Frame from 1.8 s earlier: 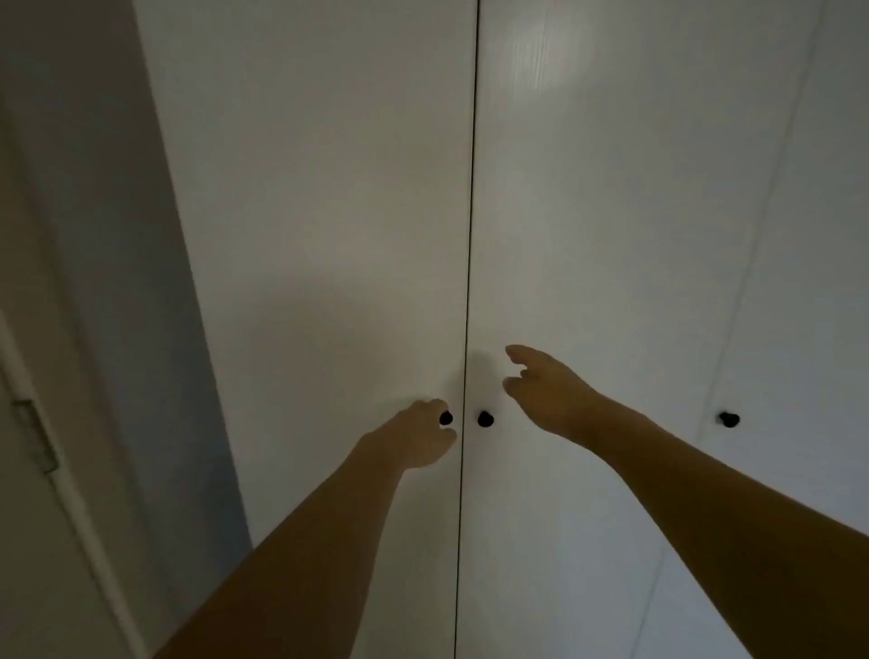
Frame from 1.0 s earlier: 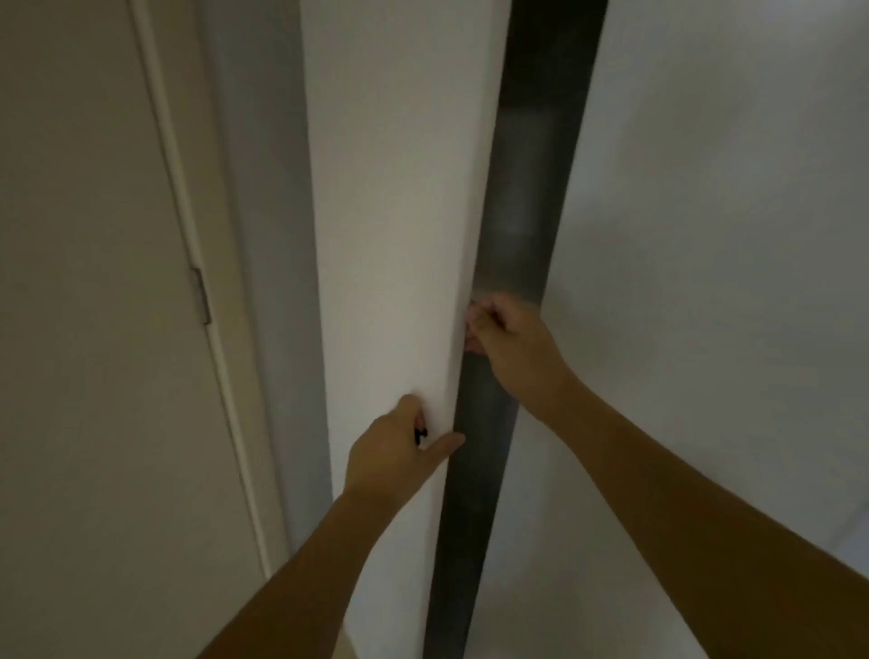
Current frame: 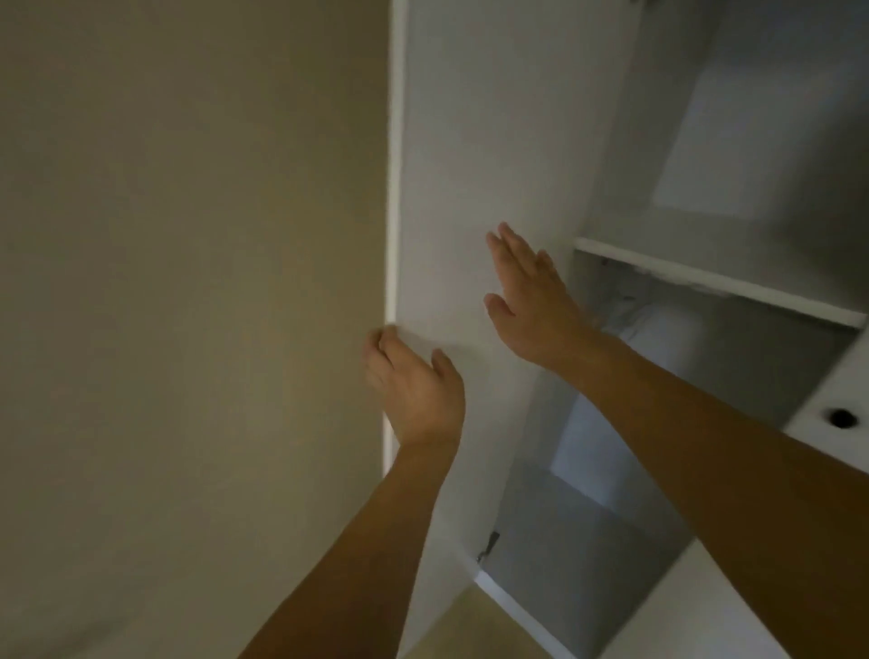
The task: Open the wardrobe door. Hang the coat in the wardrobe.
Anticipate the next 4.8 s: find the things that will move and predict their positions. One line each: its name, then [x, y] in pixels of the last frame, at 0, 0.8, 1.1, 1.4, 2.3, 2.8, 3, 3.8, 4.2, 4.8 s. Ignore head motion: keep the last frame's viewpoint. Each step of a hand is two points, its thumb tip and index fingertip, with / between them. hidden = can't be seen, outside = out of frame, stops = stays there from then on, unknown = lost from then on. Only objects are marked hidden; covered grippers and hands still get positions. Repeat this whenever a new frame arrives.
left white wardrobe door: [475, 285] [567, 239] [567, 239] [567, 239] hidden hidden hidden hidden hidden hidden
right white wardrobe door: [733, 598] outside outside outside outside hidden outside outside stops
left hand: [430, 355]/[394, 331] [835, 361]/[819, 349] [849, 368]/[848, 379] outside unknown
right hand: [493, 296]/[491, 235] outside outside outside unknown

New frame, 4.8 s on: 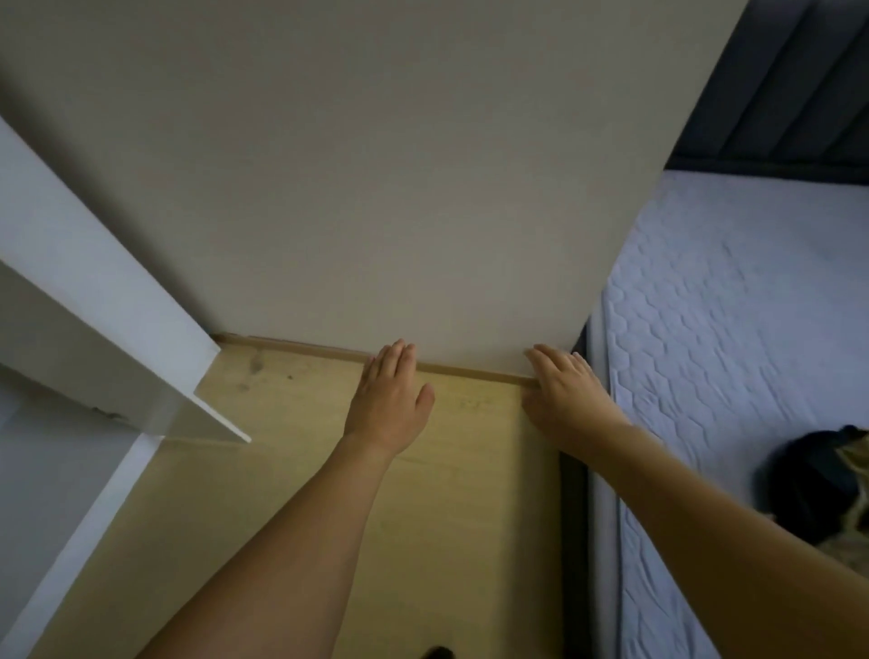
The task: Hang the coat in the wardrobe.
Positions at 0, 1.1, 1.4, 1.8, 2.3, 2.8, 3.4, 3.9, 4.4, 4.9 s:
left hand: [426, 378]/[409, 340] outside/[845, 506] outside outside outside outside outside outside outside outside
right hand: [528, 387]/[526, 339] outside outside outside outside outside outside outside outside outside

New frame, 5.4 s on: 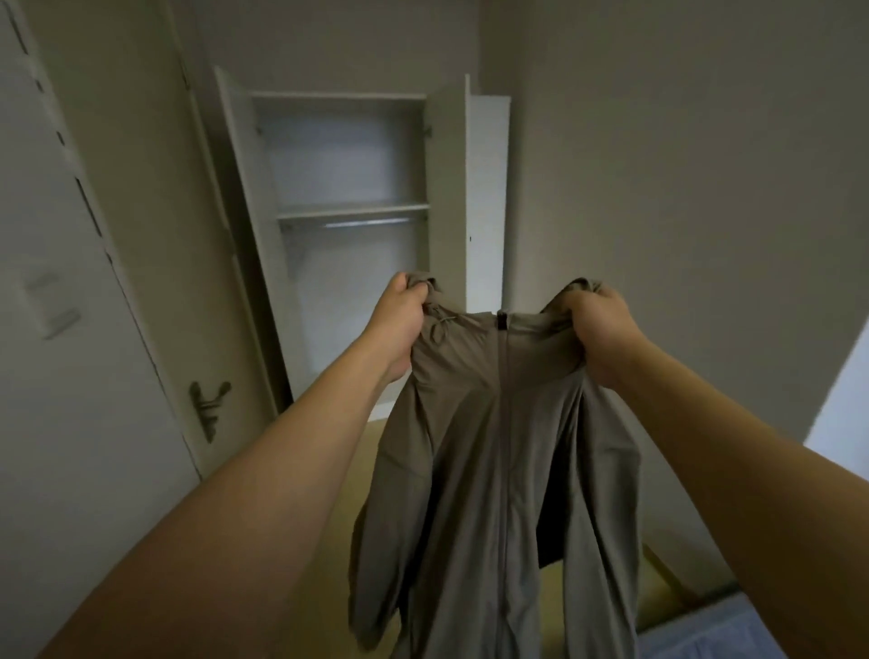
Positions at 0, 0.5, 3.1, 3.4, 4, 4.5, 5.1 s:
khaki hooded zip-up coat: [496, 469] [382, 318] [341, 238] [345, 240] [376, 261] [388, 255] [382, 246]
white wire hanger: hidden hidden hidden [318, 250] [349, 231] [366, 219] [370, 220]
left hand: [422, 286]/[434, 284] [364, 253]/[372, 252] unknown
right hand: [561, 310]/[559, 305] [438, 261]/[434, 257] [352, 237]/[351, 239] [357, 243]/[353, 243] [385, 242]/[382, 244] [390, 232]/[392, 235] [386, 221]/[388, 225]

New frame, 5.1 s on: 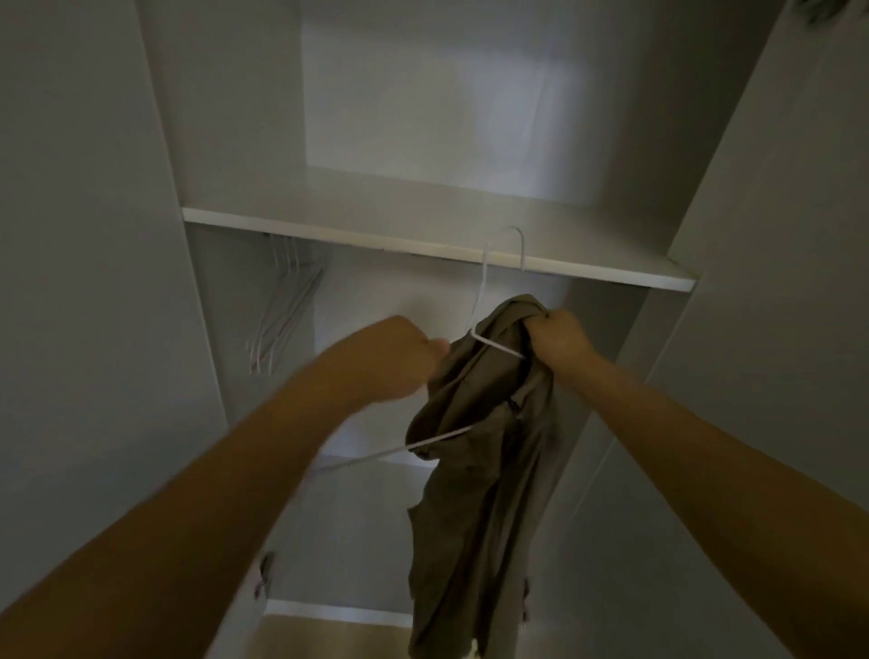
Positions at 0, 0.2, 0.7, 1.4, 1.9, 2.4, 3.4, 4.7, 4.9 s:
khaki hooded zip-up coat: [482, 469] [488, 470] [474, 460] [526, 469] [458, 483] [472, 476] [532, 532] [542, 474] [506, 512]
white wire hanger: [468, 347] [461, 318] [477, 298] [551, 269] [543, 328] [599, 343] [602, 384] [603, 365] [595, 353]
left hand: [446, 336]/[416, 370] [436, 291]/[392, 318] [447, 293]/[427, 324] [509, 426]/[512, 425] [391, 340]/[338, 297] [414, 352]/[415, 352] [543, 546]/[503, 544] [528, 617]/[517, 587] [447, 555]/[448, 526]
right hand: [529, 315]/[533, 339] [545, 298]/[537, 331] [501, 281]/[497, 319] [574, 256]/[565, 304] [556, 329]/[553, 370] [557, 339]/[557, 357] [586, 340]/[576, 363] [615, 306]/[600, 316] [603, 306]/[591, 323]

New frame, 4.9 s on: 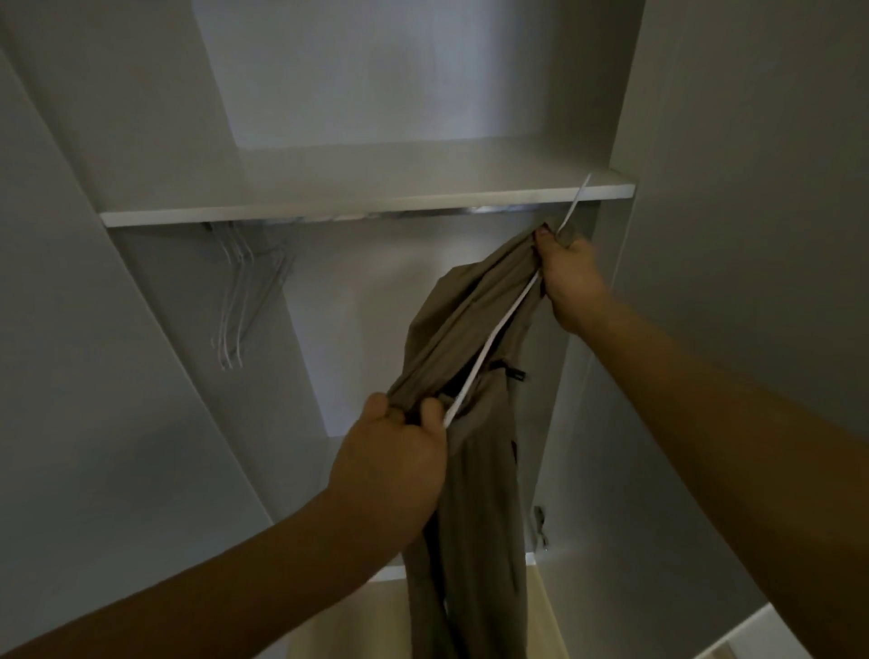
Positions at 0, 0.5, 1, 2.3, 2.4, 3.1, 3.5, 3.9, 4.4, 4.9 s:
khaki hooded zip-up coat: [471, 442] [471, 436] [442, 434] [437, 464] [448, 459] [451, 440] [448, 414] [461, 386] [464, 370] [473, 366]
white wire hanger: [539, 274] [562, 286] [481, 271] [393, 313] [409, 315] [456, 294] [476, 291] [474, 279] [472, 249] [478, 252]
left hand: [419, 492]/[414, 464] [446, 431]/[405, 420] [443, 358]/[423, 295] [397, 286]/[395, 318] [411, 311]/[401, 320] [413, 350]/[416, 366] [449, 332]/[441, 349] [461, 312]/[464, 325] [472, 278]/[477, 278] [480, 280]/[488, 284]
right hand: [539, 225]/[529, 245] [571, 243]/[564, 261] [483, 219]/[483, 244] [450, 340]/[482, 363] [476, 332]/[507, 356] [500, 292]/[512, 294] [508, 291]/[514, 302] [484, 276]/[479, 269] [474, 242]/[472, 244] [480, 252]/[475, 253]

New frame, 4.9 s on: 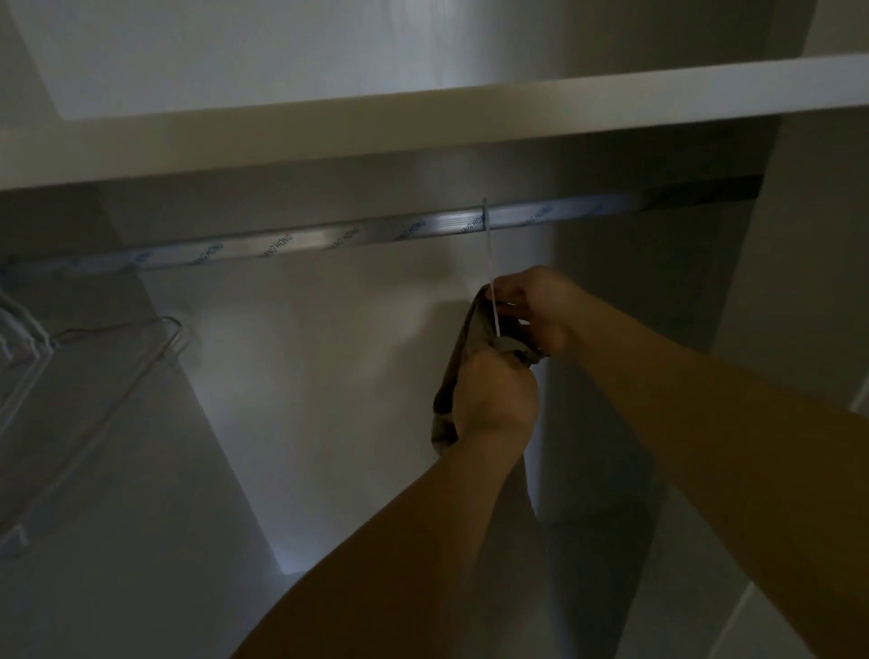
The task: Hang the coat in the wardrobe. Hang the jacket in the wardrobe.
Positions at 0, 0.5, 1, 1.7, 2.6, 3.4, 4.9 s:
khaki hooded zip-up coat: [509, 543] [537, 542] [492, 456] [492, 456] [492, 456] hidden hidden
left hand: [504, 354]/[520, 360] [541, 347]/[528, 356] [616, 554]/[562, 447] unknown
right hand: [496, 299]/[486, 302] [550, 296]/[548, 304] outside unknown

